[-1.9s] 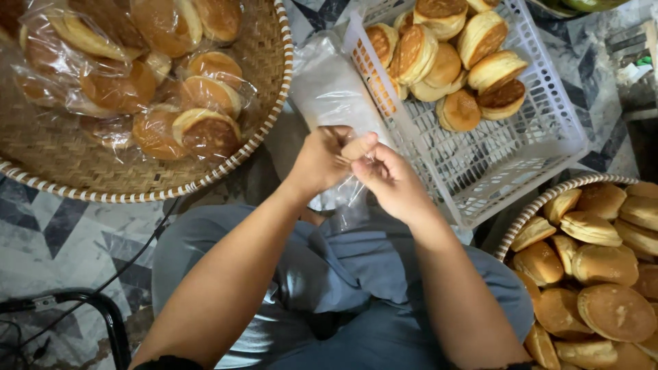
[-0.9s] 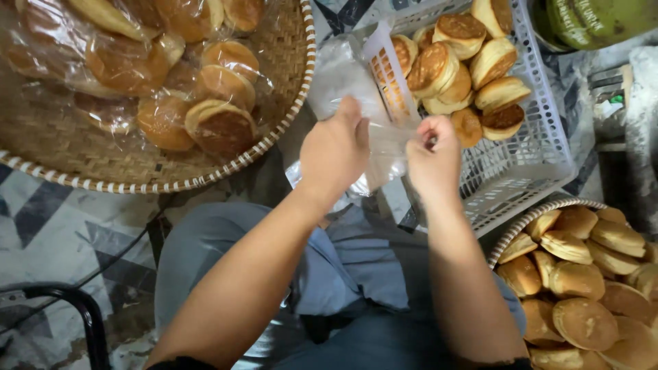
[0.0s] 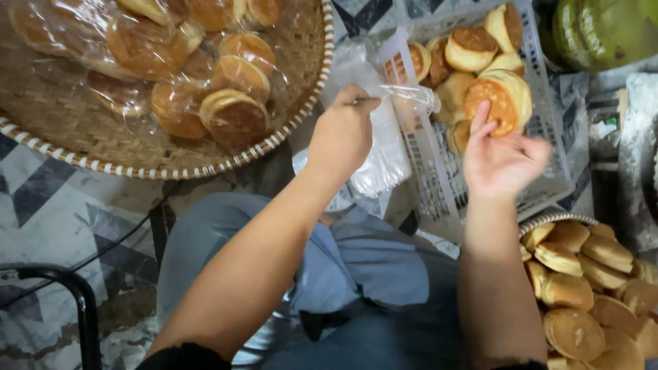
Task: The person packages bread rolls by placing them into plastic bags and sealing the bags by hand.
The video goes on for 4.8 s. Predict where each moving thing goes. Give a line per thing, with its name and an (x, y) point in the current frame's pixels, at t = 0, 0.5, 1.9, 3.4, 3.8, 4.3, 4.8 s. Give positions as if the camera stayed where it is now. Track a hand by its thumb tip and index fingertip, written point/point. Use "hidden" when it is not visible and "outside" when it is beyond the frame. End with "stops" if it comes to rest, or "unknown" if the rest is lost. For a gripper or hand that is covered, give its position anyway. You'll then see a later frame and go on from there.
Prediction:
golden bread roll: (499, 103) (467, 170) (448, 130) hidden hidden hidden hidden
clear plastic bag: (403, 108) (405, 121) (431, 104) hidden hidden hidden hidden
left hand: (364, 118)/(378, 108) (366, 125)/(382, 112) (405, 155)/(435, 125) (352, 88)/(350, 65) (346, 92)/(344, 73) (347, 98)/(345, 81) (374, 124)/(377, 120)
right hand: (520, 124)/(506, 101) (500, 171)/(449, 132) (447, 143)/(455, 121) (316, 211)/(321, 197) (326, 190)/(328, 189) (329, 184)/(329, 178) (436, 138)/(434, 150)

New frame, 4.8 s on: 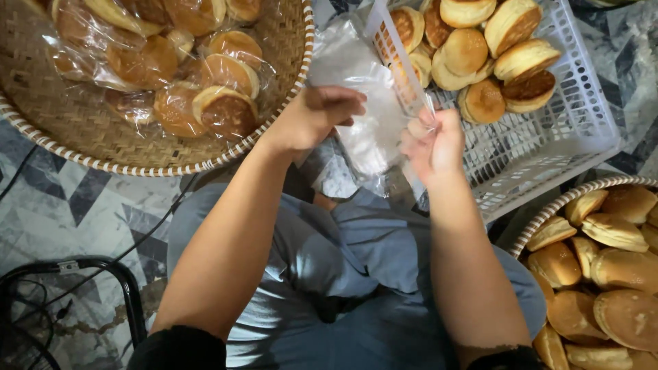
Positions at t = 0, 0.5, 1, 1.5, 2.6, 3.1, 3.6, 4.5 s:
golden bread roll: (526, 60) (526, 60) (526, 60) (526, 60) (404, 137) (421, 122) (424, 108) hidden
clear plastic bag: (399, 149) (397, 144) (385, 162) (383, 124) (384, 125) (407, 128) (421, 105) hidden
left hand: (355, 106)/(363, 103) (368, 111)/(365, 119) (378, 135)/(359, 131) (343, 102)/(349, 97) (369, 135)/(394, 101) (386, 143)/(413, 113) (411, 170)/(444, 144) (332, 91)/(325, 64)
right hand: (434, 115)/(433, 128) (446, 108)/(444, 115) (390, 126)/(395, 140) (408, 108)/(423, 114) (425, 124)/(392, 127) (432, 117)/(428, 111) (435, 121)/(435, 106) (395, 172)/(396, 168)

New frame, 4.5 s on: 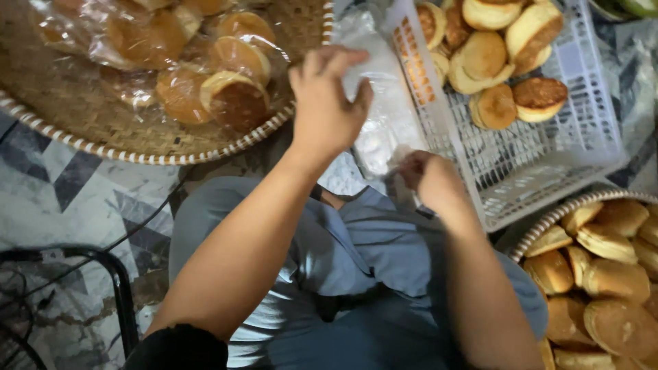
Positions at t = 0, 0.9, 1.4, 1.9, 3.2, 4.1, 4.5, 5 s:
golden bread roll: (480, 62) (480, 62) (480, 62) (480, 62) (480, 62) (527, 126) (445, 131) (444, 128)
clear plastic bag: (386, 118) (438, 119) (425, 140) (432, 118) (408, 56) (439, 86) (454, 67) (449, 80)
left hand: (364, 81)/(360, 51) (411, 102)/(405, 107) (425, 145)/(394, 137) (384, 95)/(395, 92) (374, 72)/(389, 54) (399, 85)/(402, 72) (413, 113)/(431, 104) (417, 119)/(445, 83)
right hand: (411, 168)/(411, 164) (488, 122)/(465, 125) (439, 133)/(438, 147) (474, 112)/(479, 122) (529, 47)/(506, 48) (571, 134)/(518, 109) (465, 121)/(459, 89) (454, 121)/(471, 87)

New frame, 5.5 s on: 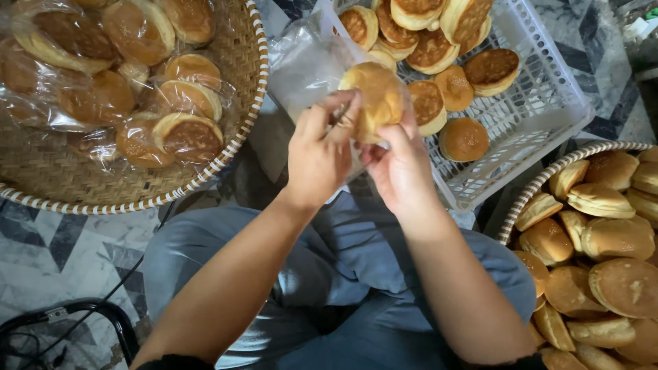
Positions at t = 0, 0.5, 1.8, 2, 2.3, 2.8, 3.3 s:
clear plastic bag: hidden (311, 120) (311, 120) (316, 128) (369, 142) (356, 119) (327, 164)
left hand: (360, 143)/(367, 99) (196, 73)/(173, 54) (321, 108)/(316, 93) (324, 111)/(318, 98) (333, 103)/(345, 107) (345, 116)/(333, 134) (340, 118)/(303, 133)
right hand: (392, 122)/(392, 95) (376, 132)/(373, 129) (359, 157)/(362, 147) (366, 158)/(371, 157) (443, 104)/(431, 113) (394, 128)/(394, 116) (381, 154)/(394, 134)

